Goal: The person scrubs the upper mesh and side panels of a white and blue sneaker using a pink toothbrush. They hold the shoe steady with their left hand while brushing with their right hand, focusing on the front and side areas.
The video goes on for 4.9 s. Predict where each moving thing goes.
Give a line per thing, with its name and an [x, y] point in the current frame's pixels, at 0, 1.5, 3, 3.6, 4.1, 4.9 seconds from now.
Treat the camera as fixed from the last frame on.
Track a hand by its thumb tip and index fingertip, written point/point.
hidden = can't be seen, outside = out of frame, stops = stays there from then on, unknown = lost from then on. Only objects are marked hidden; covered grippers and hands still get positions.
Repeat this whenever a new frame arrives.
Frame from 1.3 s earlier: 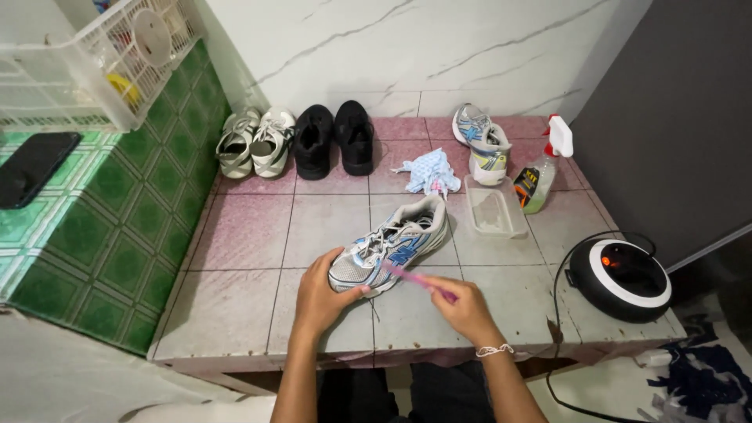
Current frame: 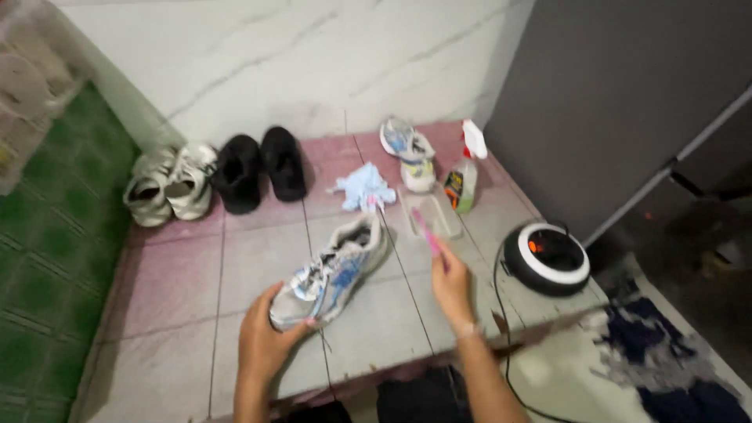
pink toothbrush: [430, 239] [371, 277] [372, 279] [366, 297] [370, 288] [370, 287]
right hand: [437, 253]/[432, 234] [391, 298]/[376, 284] [392, 297]/[375, 287] [390, 302]/[373, 284] [392, 298]/[379, 280] [391, 305]/[374, 287]

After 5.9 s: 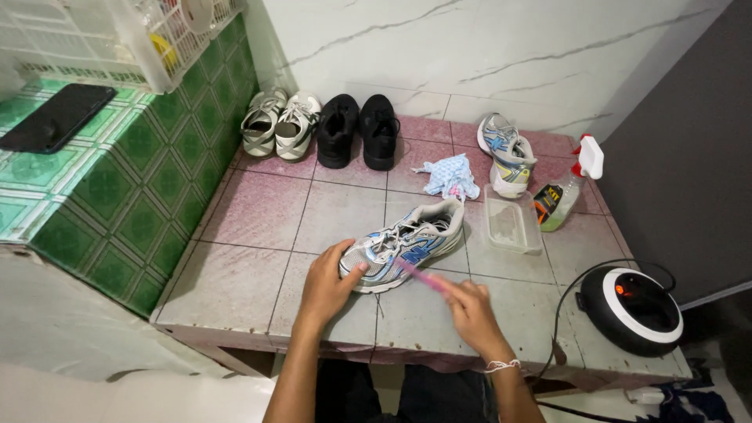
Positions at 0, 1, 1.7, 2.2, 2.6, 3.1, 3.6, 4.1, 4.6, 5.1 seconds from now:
pink toothbrush: [424, 276] [436, 262] [446, 262] [444, 261] [425, 274] [430, 267] [435, 260] [440, 258] [441, 263] [440, 264]
right hand: [444, 299]/[429, 278] [454, 290]/[443, 264] [458, 288]/[449, 264] [456, 290]/[448, 264] [449, 294]/[437, 268] [450, 291]/[437, 269] [455, 289]/[441, 269] stops

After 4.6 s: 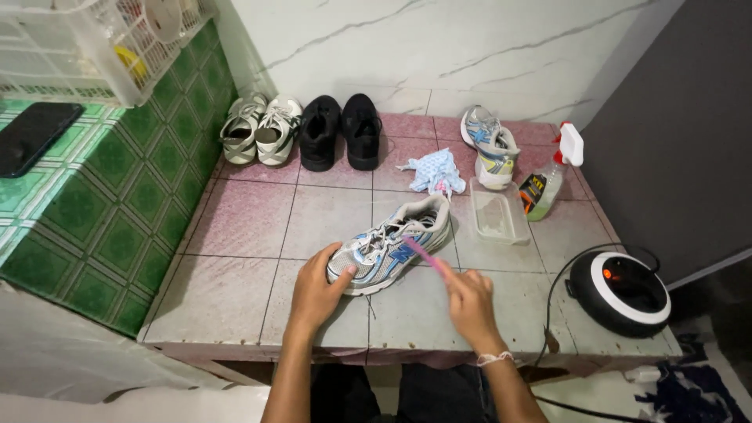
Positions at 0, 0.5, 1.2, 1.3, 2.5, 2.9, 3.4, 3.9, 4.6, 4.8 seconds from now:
white and blue sneaker: [391, 244] [392, 243] [393, 244] [392, 244] [393, 238] [393, 237] [390, 235] [371, 202] [389, 205] [393, 196]
pink toothbrush: [430, 260] [430, 260] [425, 264] [427, 263] [422, 270] [515, 227] [449, 236] [386, 235] [426, 200] [418, 205]
left hand: [354, 268]/[340, 243] [354, 268]/[340, 243] [354, 267]/[341, 243] [354, 268]/[341, 243] [370, 285]/[345, 241] [370, 281]/[343, 237] [356, 254]/[345, 231] [321, 217]/[327, 212] [324, 199]/[338, 201] [328, 190]/[343, 189]
right hand: [448, 285]/[431, 268] [447, 284]/[435, 267] [444, 286]/[434, 268] [447, 283]/[437, 265] [439, 289]/[430, 267] [519, 251]/[517, 234] [460, 253]/[457, 231] [402, 251]/[391, 233] [438, 218]/[431, 200] [437, 222]/[428, 207]

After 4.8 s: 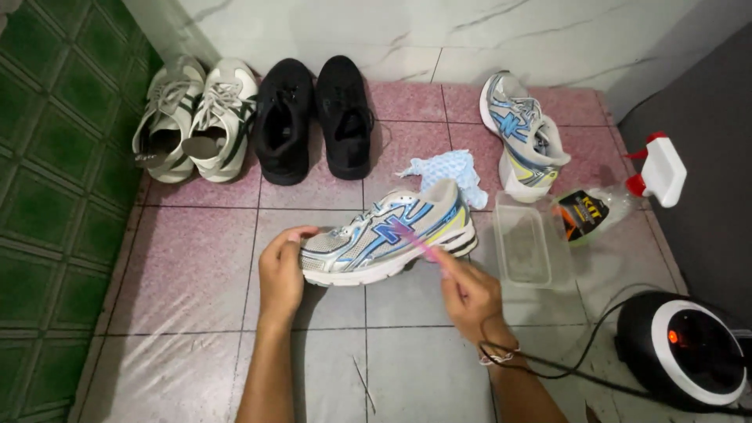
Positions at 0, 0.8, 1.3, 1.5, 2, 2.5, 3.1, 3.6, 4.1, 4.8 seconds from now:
white and blue sneaker: [388, 236] [381, 236] [383, 239] [384, 247] [389, 255] stops
pink toothbrush: [423, 248] [433, 248] [431, 252] [418, 259] [407, 267] [403, 271] [376, 304] [392, 296] [389, 300] [393, 296]
left hand: [295, 237]/[317, 228] [298, 240]/[318, 235] [298, 242]/[318, 235] [300, 246]/[320, 237] [304, 250]/[323, 250] stops
right hand: [449, 271]/[437, 253] [449, 272]/[437, 253] [444, 277]/[428, 256] [437, 283]/[420, 263] [432, 295]/[410, 273] [426, 297]/[407, 278] [416, 311]/[391, 291] [429, 305]/[404, 284] [429, 308]/[403, 287] [431, 305]/[409, 283]

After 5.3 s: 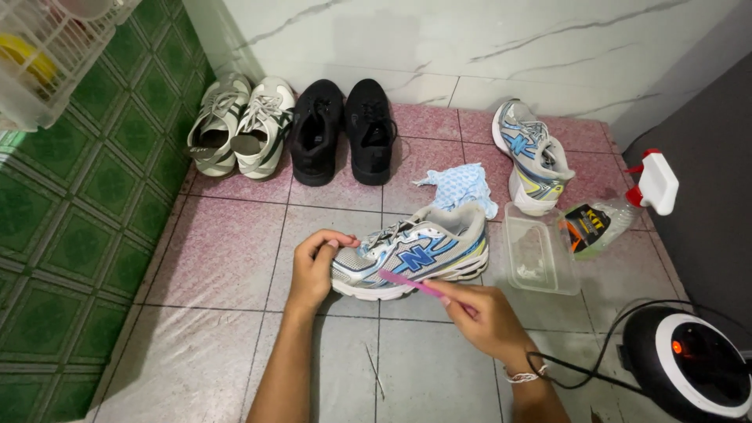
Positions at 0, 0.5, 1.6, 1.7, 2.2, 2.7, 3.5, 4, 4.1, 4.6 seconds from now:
pink toothbrush: [416, 286] [427, 280] [416, 263] [404, 282] [401, 289] [402, 287] [423, 277] [421, 283] [428, 274] [428, 277]
right hand: [450, 297]/[430, 274] [456, 291]/[437, 268] [441, 291]/[422, 267] [437, 299]/[419, 275] [434, 302]/[418, 277] [431, 303]/[412, 278] [443, 297]/[427, 273] [444, 298]/[429, 273] stops

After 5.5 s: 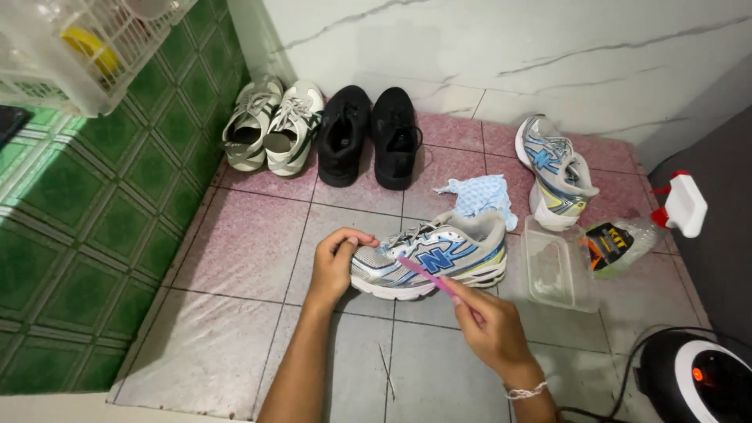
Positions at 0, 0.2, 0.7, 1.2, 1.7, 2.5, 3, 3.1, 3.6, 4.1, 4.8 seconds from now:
white and blue sneaker: [430, 255] [430, 253] [430, 256] [423, 270] [423, 278] [422, 267] [433, 287] [434, 288] [432, 289] [436, 288] [438, 288]
pink toothbrush: [435, 281] [439, 296] [563, 286] [426, 337] [441, 330] [433, 329] [454, 325] [453, 329] [466, 322] [439, 333] [441, 335]
left hand: [354, 240]/[371, 241] [358, 236]/[371, 240] [357, 238]/[368, 239] [360, 291]/[370, 280] [389, 322]/[364, 275] [397, 330]/[374, 284] [397, 342]/[378, 287] [397, 342]/[372, 285] [399, 343]/[358, 272] [402, 350]/[368, 280] [405, 353]/[372, 282]
right hand: [458, 304]/[443, 279] [466, 308]/[452, 287] [566, 321]/[563, 291] [448, 356]/[435, 329] [451, 353]/[441, 331] [448, 358]/[436, 336] [463, 355]/[455, 328] [463, 355]/[455, 331] [468, 352]/[462, 328] [451, 354]/[440, 333] [455, 359]/[445, 337]

